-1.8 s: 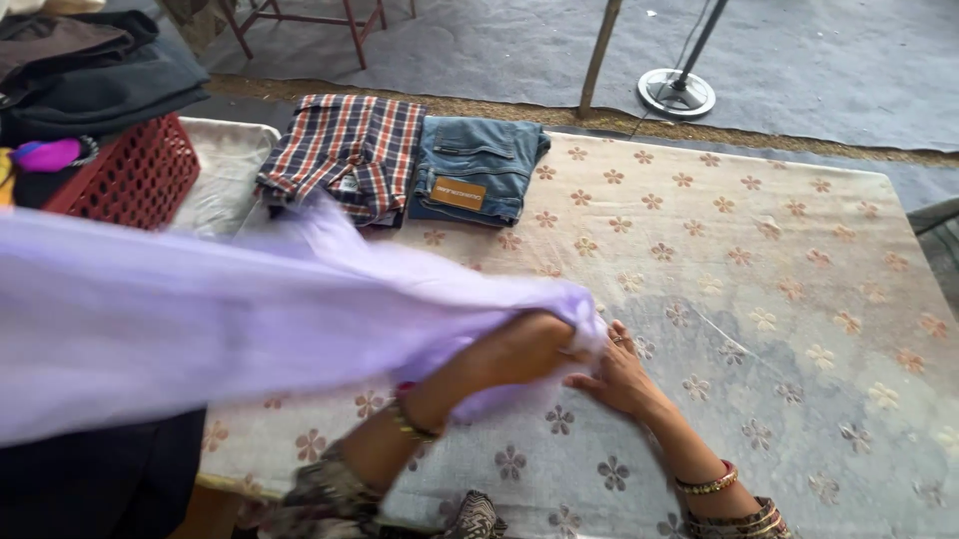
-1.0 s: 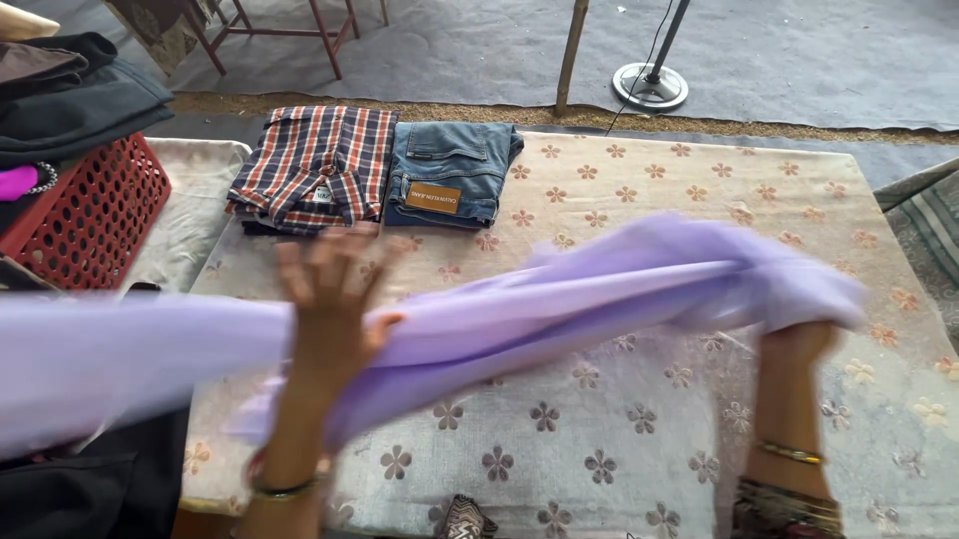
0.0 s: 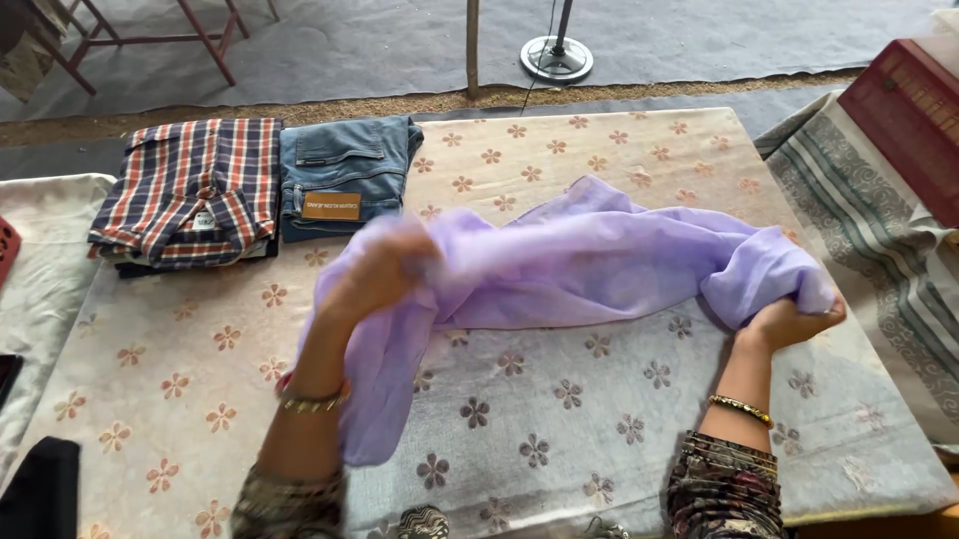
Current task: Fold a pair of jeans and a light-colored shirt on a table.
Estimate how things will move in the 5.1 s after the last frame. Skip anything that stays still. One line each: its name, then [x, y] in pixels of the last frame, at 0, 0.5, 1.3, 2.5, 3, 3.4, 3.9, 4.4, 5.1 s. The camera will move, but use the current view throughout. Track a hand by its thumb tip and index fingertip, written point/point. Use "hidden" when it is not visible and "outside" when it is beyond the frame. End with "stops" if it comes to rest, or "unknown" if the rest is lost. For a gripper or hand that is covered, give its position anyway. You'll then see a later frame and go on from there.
lavender long-sleeved shirt: [547, 269] [565, 309] [561, 326] [829, 385] [650, 303] [481, 269] [492, 271] [471, 312] [472, 276]
left hand: [427, 286]/[442, 276] [542, 338]/[508, 340] [507, 416]/[514, 403] [842, 481]/[912, 444] [491, 419]/[505, 379] [360, 433]/[365, 401] [350, 419]/[361, 397] [231, 489]/[247, 473] [310, 286]/[315, 273]
right hand: [808, 282]/[824, 284] [645, 262]/[641, 245] [750, 251]/[749, 242] unknown

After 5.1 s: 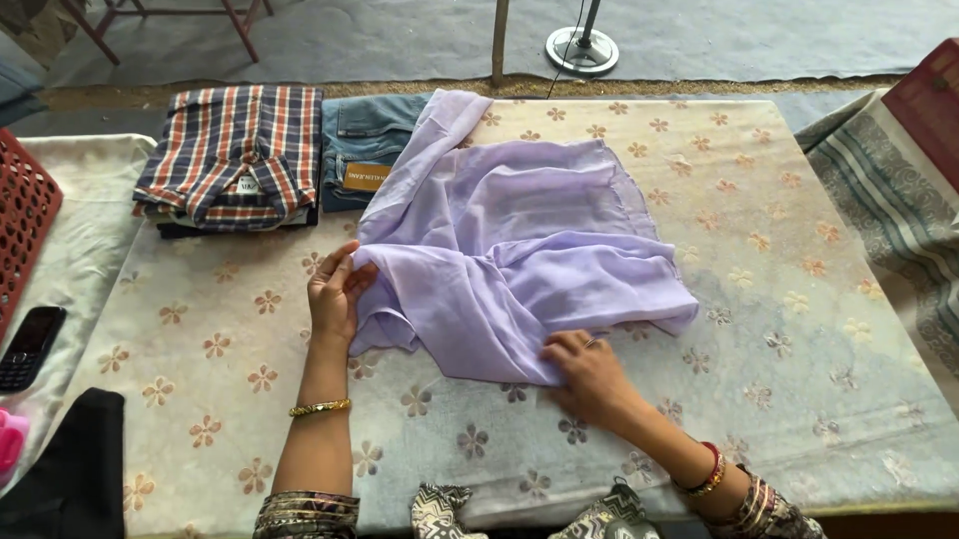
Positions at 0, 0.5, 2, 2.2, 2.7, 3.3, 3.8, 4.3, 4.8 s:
lavender long-sleeved shirt: [509, 255] [512, 278] [494, 248] [494, 252] [496, 265] [494, 262] [495, 262] [511, 211] [506, 266]
left hand: [349, 258]/[354, 245] [358, 267]/[366, 255] [301, 302]/[302, 293] [277, 305]/[286, 293] [328, 328]/[330, 293] [324, 329]/[317, 289] [330, 332]/[325, 284] [315, 191]/[310, 157] [333, 362]/[346, 340]
right hand: [551, 403]/[541, 353] [681, 395]/[654, 356] [695, 287]/[692, 275] [720, 267]/[713, 273] [661, 328]/[679, 259] [660, 335]/[673, 257] [671, 324]/[694, 257] [773, 133]/[810, 105] [726, 300]/[741, 271]

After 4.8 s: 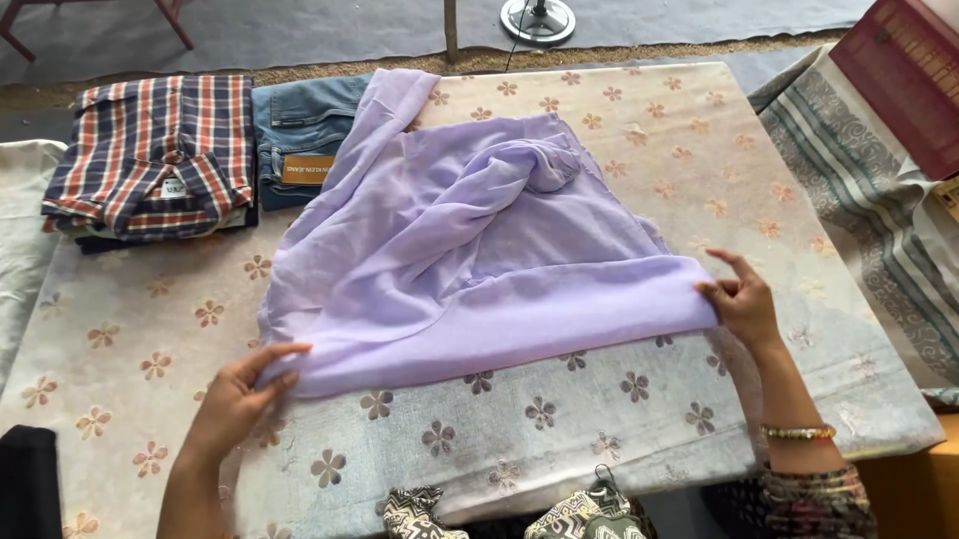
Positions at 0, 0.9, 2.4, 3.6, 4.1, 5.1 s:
left hand: [294, 380]/[306, 355] [426, 330]/[434, 309] [359, 311]/[368, 299] [460, 362]/[461, 310] [420, 286]/[416, 247] [324, 150]/[313, 151]
right hand: [698, 280]/[712, 249] [546, 235]/[550, 206] [666, 163]/[660, 160] [513, 344]/[496, 301] [564, 189]/[560, 181] [563, 115]/[573, 98]

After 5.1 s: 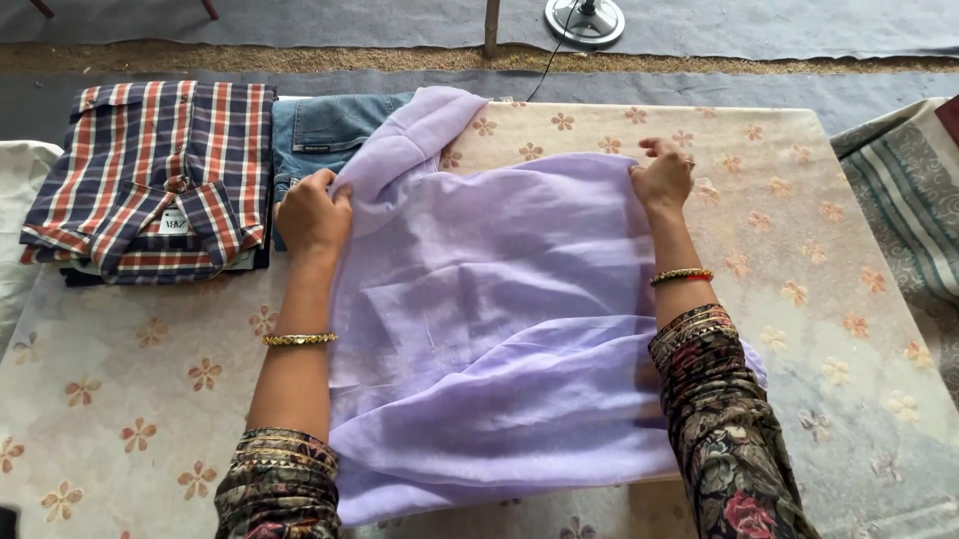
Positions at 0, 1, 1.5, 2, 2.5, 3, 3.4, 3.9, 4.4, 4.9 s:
lavender long-sleeved shirt: [502, 322] [515, 368] [521, 399] [513, 376] [518, 376] [512, 368] [522, 367] [522, 379] [511, 391] [508, 381]
left hand: [353, 189]/[341, 187] [329, 304]/[331, 310] [332, 391]/[341, 390] [344, 344]/[337, 305] [310, 305]/[303, 295] [373, 309]/[365, 297] [370, 332]/[354, 319] [349, 370]/[344, 322] [394, 402]/[400, 363] [393, 435]/[405, 383]
right hand: [627, 163]/[640, 145] [701, 272]/[718, 260] [727, 395]/[706, 364] [668, 311]/[700, 279] [699, 298]/[706, 285] [679, 318]/[681, 293] [699, 370]/[697, 351] [715, 370]/[712, 356] [584, 316]/[567, 295] [549, 234]/[534, 219]

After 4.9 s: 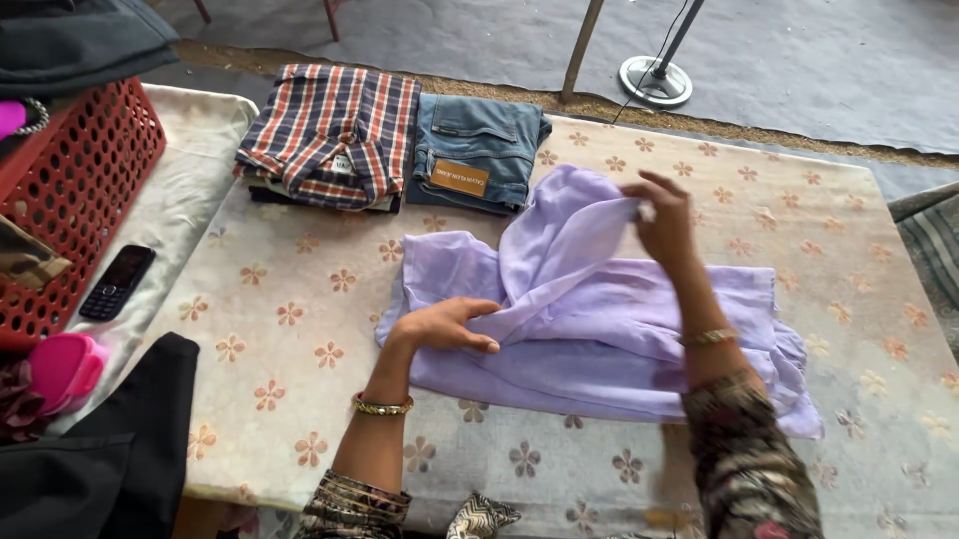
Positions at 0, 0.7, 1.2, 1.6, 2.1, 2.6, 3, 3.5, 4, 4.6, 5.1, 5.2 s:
lavender long-sleeved shirt: [592, 317] [573, 321] [593, 328] [605, 321] [605, 321] [602, 320] [614, 315] [596, 315] [617, 338] [589, 311] stops
left hand: [493, 345]/[503, 311] [424, 253]/[405, 238] [420, 262]/[412, 238] [441, 249]/[431, 227] [470, 268]/[447, 233] [494, 334]/[503, 301] [484, 316]/[485, 304] [469, 293]/[452, 284] [470, 295]/[463, 286] [481, 247]/[477, 236] [605, 305]/[601, 261] [608, 322]/[602, 270]
right hand: [636, 210]/[627, 196] [728, 292]/[770, 278] [752, 281]/[772, 287] [730, 279]/[757, 253] [729, 282]/[745, 257] [698, 322]/[703, 300] [572, 364]/[568, 333] [729, 295]/[721, 283] [844, 384]/[820, 361] [736, 280]/[742, 259] [611, 306]/[612, 269] [607, 312]/[608, 271]

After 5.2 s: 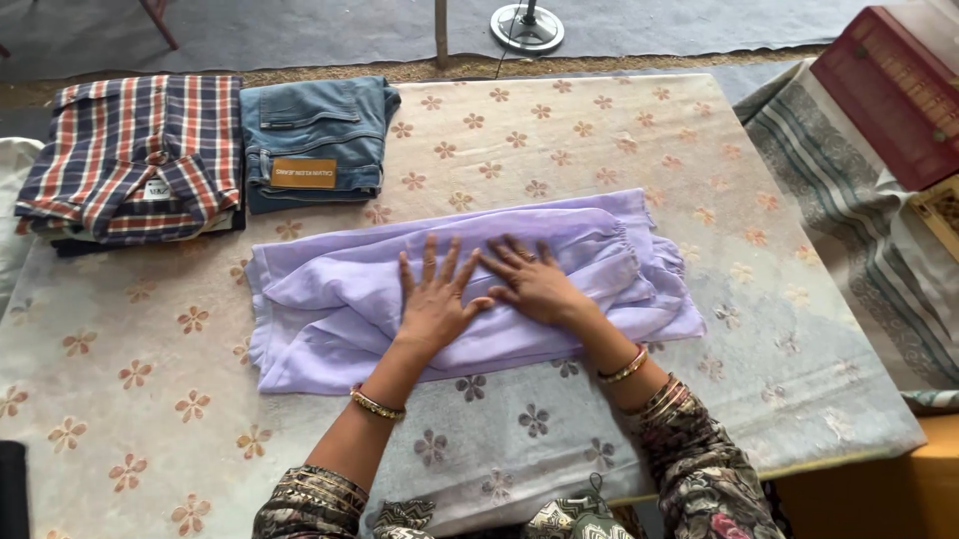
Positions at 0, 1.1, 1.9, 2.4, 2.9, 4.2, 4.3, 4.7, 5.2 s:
lavender long-sleeved shirt: [477, 292] [465, 296] [448, 305] [459, 305] [463, 305] [434, 302] stops
left hand: [494, 299]/[478, 247] [666, 293]/[641, 228] [602, 252]/[608, 244] [654, 261]/[632, 218] [647, 260]/[635, 221] [571, 258]/[561, 239] [567, 266]/[553, 240] [547, 249]/[527, 220] [541, 230]/[538, 209]
right hand: [494, 288]/[488, 246] [651, 259]/[650, 233] [654, 232]/[659, 233] [667, 251]/[661, 228] [690, 249]/[700, 222] [579, 304]/[587, 250] [585, 304]/[588, 248] [579, 291]/[574, 248] [566, 294]/[558, 258]

